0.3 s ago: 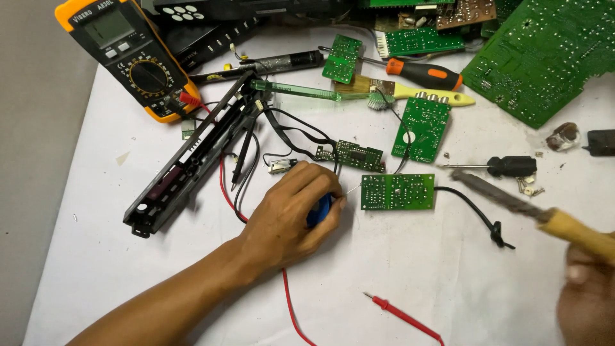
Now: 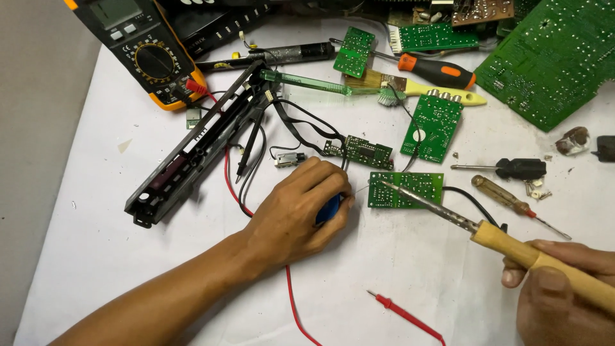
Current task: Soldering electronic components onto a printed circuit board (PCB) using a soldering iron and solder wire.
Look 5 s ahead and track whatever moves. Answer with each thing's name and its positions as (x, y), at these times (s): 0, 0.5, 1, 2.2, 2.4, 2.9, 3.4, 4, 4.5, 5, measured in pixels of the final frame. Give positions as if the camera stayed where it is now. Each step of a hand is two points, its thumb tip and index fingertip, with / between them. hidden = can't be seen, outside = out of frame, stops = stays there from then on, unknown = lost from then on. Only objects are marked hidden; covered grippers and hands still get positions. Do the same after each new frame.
blue spool of solder wire: (327, 207) (326, 208) (328, 208) (327, 208) (327, 208) (326, 208) (330, 222) (331, 227) (329, 214) (331, 211)
left hand: (352, 199)/(346, 195) (348, 200)/(344, 196) (347, 198)/(344, 196) (349, 199)/(346, 195) (349, 199)/(346, 196) (349, 197)/(344, 195) (353, 216)/(352, 210) (355, 219)/(352, 216) (350, 202)/(348, 198) (350, 199)/(349, 193)
right hand: (539, 267)/(540, 243) (534, 252)/(525, 240) (533, 255)/(526, 243) (537, 253)/(529, 242) (534, 257)/(531, 241) (532, 260)/(532, 240) (531, 259)/(528, 239) (559, 252)/(546, 243) (547, 262)/(542, 244) (543, 261)/(539, 242)

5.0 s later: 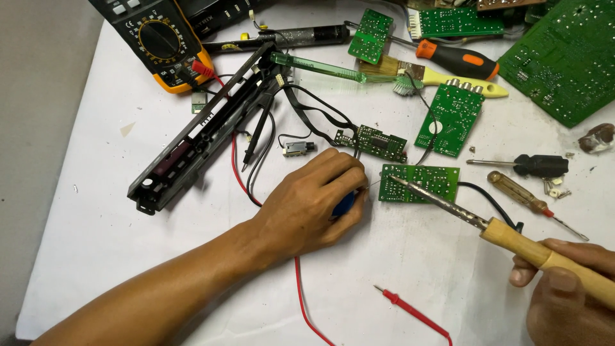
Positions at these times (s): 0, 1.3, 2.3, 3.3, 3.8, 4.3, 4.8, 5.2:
blue spool of solder wire: (342, 203) (343, 202) (346, 220) (346, 223) (346, 223) (345, 221) stops
left hand: (362, 191)/(362, 185) (364, 189)/(364, 182) (368, 210)/(367, 206) (370, 212)/(368, 210) (371, 211)/(369, 210) (369, 208)/(367, 207) (369, 208)/(369, 204) (371, 207)/(370, 202)
right hand: (561, 262)/(555, 242) (561, 253)/(553, 242) (580, 258)/(563, 245) (569, 247)/(557, 241) (563, 256)/(557, 242) (567, 252)/(558, 246) (583, 260)/(568, 248) (574, 255)/(561, 243)

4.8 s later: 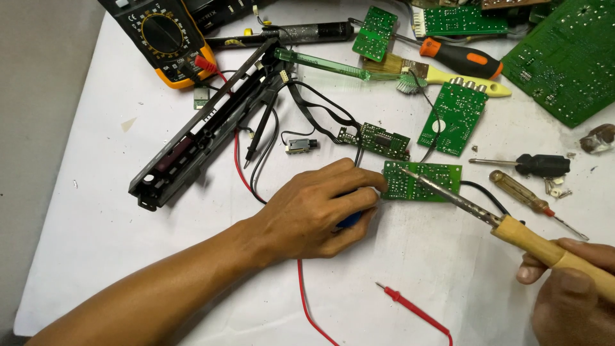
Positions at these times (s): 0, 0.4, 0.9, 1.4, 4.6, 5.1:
soldering iron with wooden handle: (504, 227) (500, 226) (496, 226) (495, 225) (546, 227) (504, 224)
right hand: (583, 259)/(568, 247) (575, 254)/(562, 242) (570, 249)/(556, 238) (569, 251)/(558, 240) (589, 274)/(567, 289) (577, 252)/(565, 240)

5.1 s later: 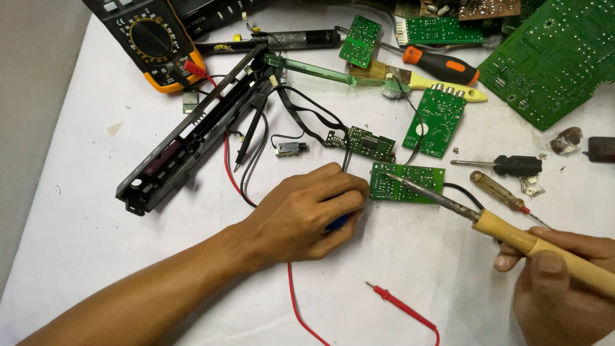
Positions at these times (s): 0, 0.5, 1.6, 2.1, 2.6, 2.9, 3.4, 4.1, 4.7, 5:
soldering iron with wooden handle: (484, 221) (492, 221) (486, 226) (478, 224) (477, 225) (477, 224) (476, 225) (476, 224) (486, 225) (512, 224)
blue spool of solder wire: (336, 220) (336, 220) (333, 214) (331, 205) (333, 203) (334, 202) (335, 203) (338, 227) (338, 227) (334, 216)
left hand: (360, 208)/(358, 206) (359, 209)/(356, 207) (357, 203)/(355, 201) (353, 191)/(353, 190) (353, 189)/(353, 184) (353, 190)/(355, 182) (354, 188)/(356, 182) (362, 213)/(360, 213) (361, 213)/(361, 213) (358, 204)/(355, 202)
right hand: (551, 245)/(540, 235) (567, 239)/(540, 245) (559, 243)/(540, 238) (546, 252)/(536, 239) (546, 244)/(532, 236) (547, 241)/(530, 236) (545, 244)/(531, 235) (545, 242)/(532, 234) (556, 251)/(542, 236) (548, 258)/(552, 250)

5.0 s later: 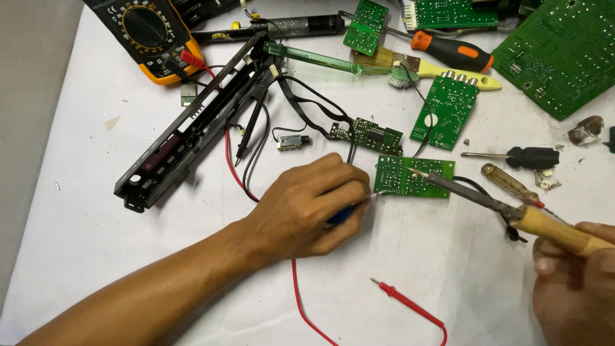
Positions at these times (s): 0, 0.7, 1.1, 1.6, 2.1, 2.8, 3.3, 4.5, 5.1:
soldering iron with wooden handle: (525, 218) (587, 191) (569, 195) (564, 194) (562, 190) (556, 194) (585, 188) (508, 234) (519, 223)
blue spool of solder wire: (339, 212) (333, 185) (350, 191) (351, 195) (350, 195) (348, 193) (348, 211) (423, 300) (416, 287)
left hand: (365, 200)/(361, 199) (369, 185)/(355, 170) (382, 197)/(363, 186) (388, 197)/(368, 188) (388, 201)/(364, 192) (384, 194)/(366, 187) (378, 223)/(370, 194) (462, 314)/(460, 301) (446, 313)/(448, 278)
right hand: (562, 253)/(567, 245) (604, 234)/(608, 227) (587, 238)/(603, 233) outside/(604, 210) outside/(607, 207) outside/(612, 211) outside (473, 294)/(556, 270) (556, 267)/(504, 250)

